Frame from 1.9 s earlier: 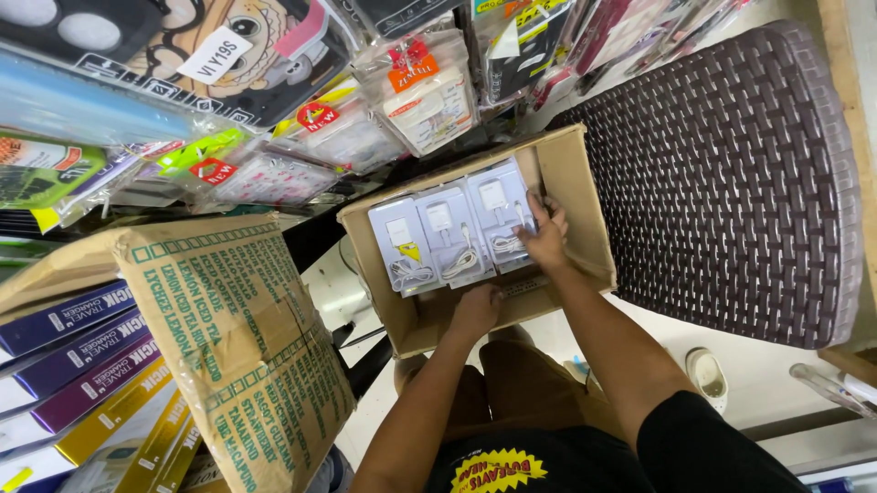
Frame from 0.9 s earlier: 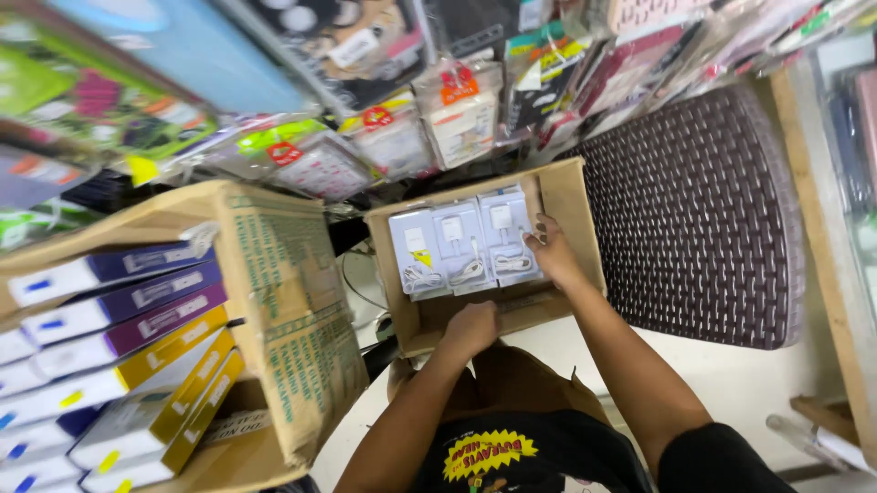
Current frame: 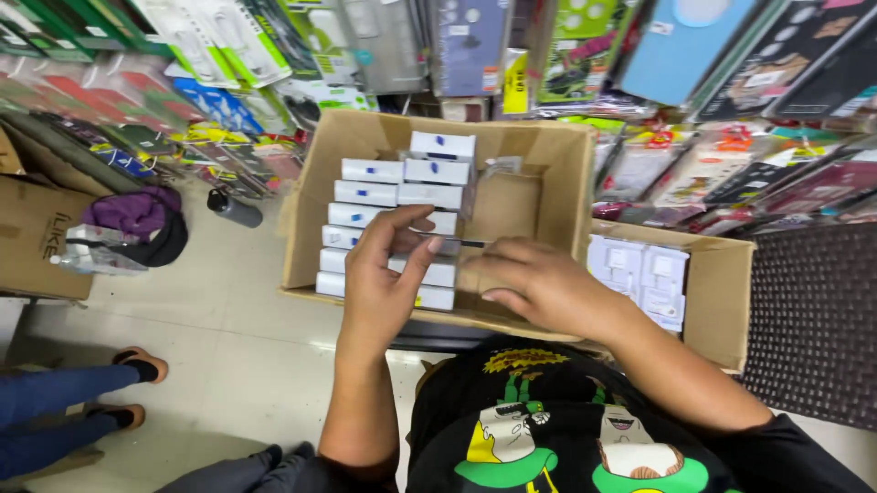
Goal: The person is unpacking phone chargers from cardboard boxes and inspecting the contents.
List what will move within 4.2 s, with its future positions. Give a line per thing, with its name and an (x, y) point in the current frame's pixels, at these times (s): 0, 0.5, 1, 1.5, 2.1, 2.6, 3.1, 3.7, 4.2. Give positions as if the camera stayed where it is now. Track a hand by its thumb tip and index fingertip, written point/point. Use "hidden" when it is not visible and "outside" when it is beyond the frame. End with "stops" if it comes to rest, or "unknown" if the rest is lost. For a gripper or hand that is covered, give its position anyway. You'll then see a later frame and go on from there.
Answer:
white and gold charger box: (430, 297) (430, 297) (433, 253) (435, 248) (480, 250) (477, 259) (470, 257) (463, 255) (461, 243)
left hand: (439, 242)/(426, 207) (389, 248)/(388, 222) (396, 267)/(399, 239) (388, 260)/(402, 230) (407, 251)/(392, 201) (409, 257)/(414, 232) (403, 258)/(405, 230) (402, 271)/(404, 234) (384, 263)/(387, 230)
right hand: (489, 296)/(470, 257) (444, 310)/(428, 272) (446, 271)/(430, 249) (433, 276)/(429, 233) (491, 244)/(492, 220) (526, 239)/(529, 219) (508, 248)/(507, 211) (486, 282)/(494, 249) (503, 274)/(501, 279)

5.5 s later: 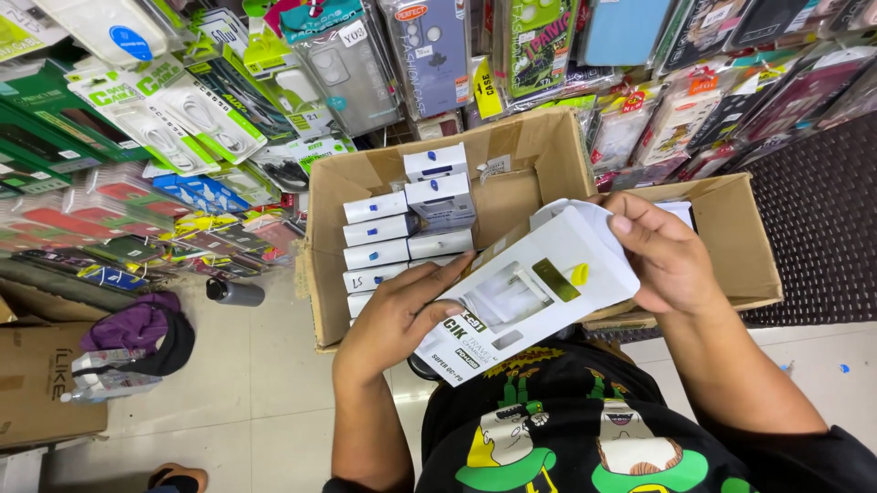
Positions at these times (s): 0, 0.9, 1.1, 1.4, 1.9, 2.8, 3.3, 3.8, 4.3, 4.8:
white and gold charger box: (514, 299) (528, 291) (561, 294) (551, 306) (692, 234) (738, 184) (646, 226) (616, 220) hidden hidden
white tray with charger and cable: (548, 267) (616, 212) (626, 213) (776, 162) (872, 175) (766, 208) (661, 240) (625, 231) (617, 229) (634, 234)
left hand: (463, 314)/(467, 256) (484, 284)/(490, 255) (519, 291)/(521, 254) (517, 295)/(519, 267) (663, 244)/(643, 216) (728, 215)/(699, 196) (665, 256)/(628, 235) (632, 265)/(598, 245) (636, 263)/(593, 253) (723, 268)/(691, 237)
right hand: (617, 221)/(607, 236) (741, 184)/(638, 162) (656, 193)/(637, 178) (824, 146)/(798, 131) outside/(869, 123) (765, 260)/(782, 190) (670, 273)/(667, 234) (637, 253)/(638, 222) (629, 248)/(638, 227) (669, 241)/(663, 227)

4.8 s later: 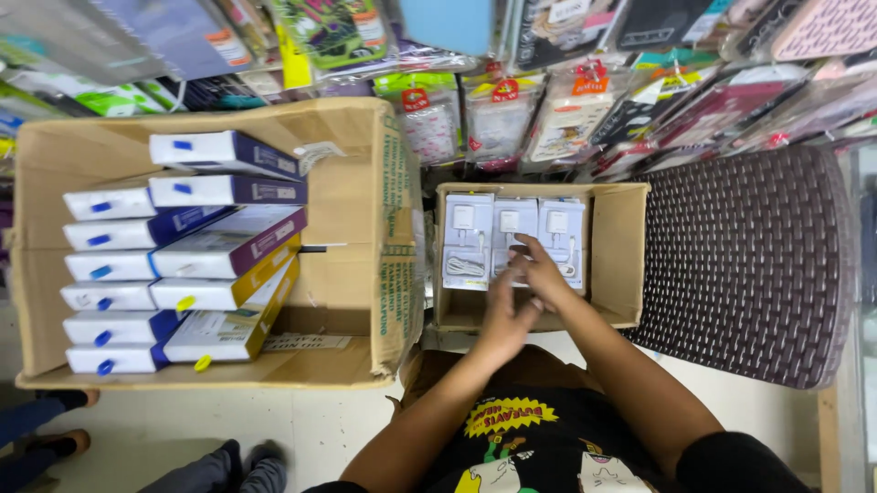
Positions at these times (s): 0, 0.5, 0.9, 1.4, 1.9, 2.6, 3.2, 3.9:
white and gold charger box: (230, 329) (230, 329) (220, 321) (227, 283) (106, 299) (135, 290) (99, 271) (138, 332)
left hand: (538, 303)/(517, 264) (309, 329)/(307, 322) outside (6, 325)/outside (20, 352)/outside (45, 333)/outside (44, 322)/(19, 291) (58, 354)/(40, 287)
right hand: (514, 255)/(519, 235) (368, 267)/(354, 237) (235, 337)/(184, 323) (244, 293)/(208, 250) (103, 374)/(57, 341) (146, 326)/(92, 348) (131, 344)/(110, 291) (297, 246)/(295, 257)

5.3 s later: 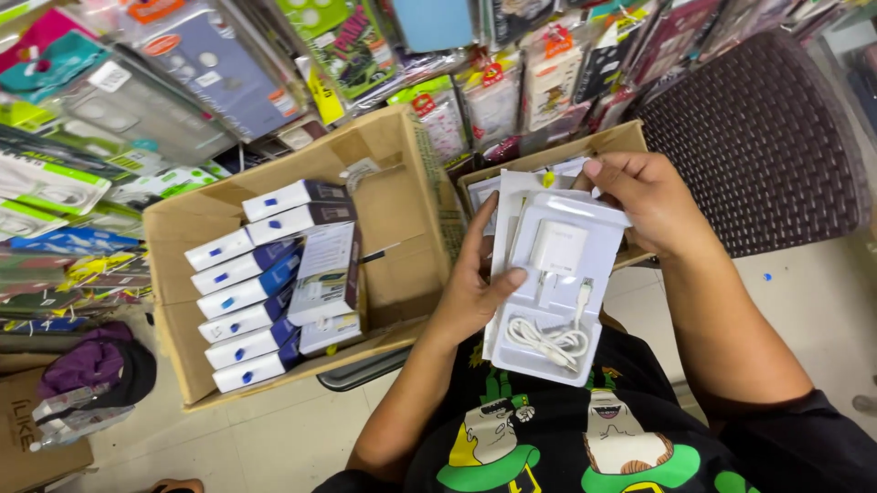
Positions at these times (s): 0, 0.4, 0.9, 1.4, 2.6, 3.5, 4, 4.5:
white and gold charger box: (521, 260) (613, 229) (623, 160) (567, 196) hidden hidden hidden hidden
white and gold charger box: (330, 330) (330, 330) (330, 330) (330, 330) (330, 330) (330, 330) (305, 323) (302, 248)
white tray with charger and cable: (555, 285) (632, 258) (632, 178) (569, 205) (538, 196) stops
left hand: (525, 274)/(494, 200) (612, 254)/(558, 188) (616, 173)/(578, 140) (540, 246)/(516, 252) (583, 247)/(563, 248) (262, 303)/(206, 281) (177, 322)/(145, 304) (222, 288)/(210, 266)
right hand: (591, 167)/(583, 187) (675, 135)/(656, 159) (655, 170)/(641, 143) (585, 199)/(585, 188) (570, 189)/(576, 177) (369, 285)/(309, 277) (324, 328)/(293, 334) (307, 241)/(286, 220)

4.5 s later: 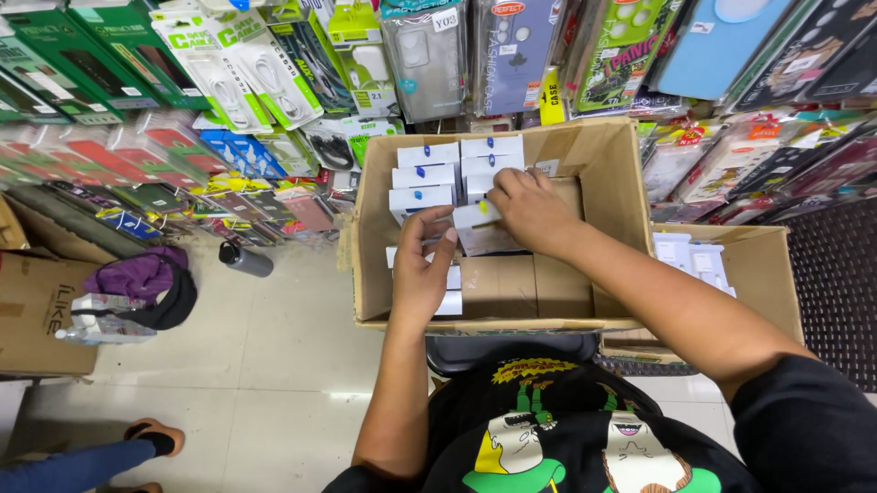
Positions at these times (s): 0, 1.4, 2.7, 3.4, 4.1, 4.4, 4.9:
white and gold charger box: (485, 227) (503, 210) (475, 222) (472, 282) (515, 280) (554, 283) (649, 249)
white tray with charger and cable: hidden hidden hidden (644, 195) (571, 269) (581, 295) (669, 293)
left hand: (454, 233)/(450, 210) (474, 252)/(495, 213) (487, 249)/(503, 213) (464, 253)/(478, 213) (508, 241)/(524, 210) (559, 278)/(550, 220) (643, 295)/(623, 227)
right hand: (502, 222)/(492, 197) (559, 256)/(546, 218) (550, 251)/(548, 218) (758, 136)/(718, 130) (624, 180)/(611, 186) (617, 188)/(605, 205) (684, 318)/(690, 240)

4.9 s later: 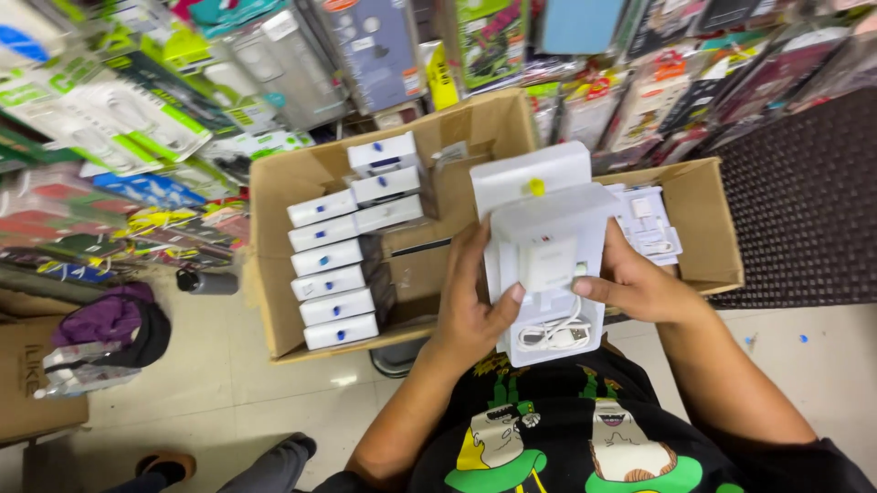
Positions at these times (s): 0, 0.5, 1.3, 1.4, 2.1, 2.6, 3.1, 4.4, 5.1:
white and gold charger box: (534, 226) (713, 181) (714, 228) (707, 229) hidden hidden hidden hidden hidden
white tray with charger and cable: (551, 274) (727, 209) (713, 217) (708, 221) (666, 209) (670, 209) (670, 209) hidden hidden
white and purple charger box: (392, 214) (392, 214) (392, 214) (392, 214) (392, 214) (392, 214) (392, 214) (392, 214) (415, 232)
left hand: (519, 284)/(483, 219) (699, 225)/(649, 178) (662, 243)/(636, 230) (655, 251)/(631, 240) (664, 255)/(642, 242) (675, 254)/(654, 237) (692, 245)/(664, 227) (288, 297)/(271, 274) (399, 297)/(377, 250)
right hand: (578, 291)/(574, 208) (747, 209)/(749, 165) (728, 252)/(728, 213) (722, 252)/(727, 215) (667, 227)/(693, 193) (672, 220)/(695, 195) (685, 209)/(714, 188) (409, 239)/(390, 210) (469, 267)/(424, 256)

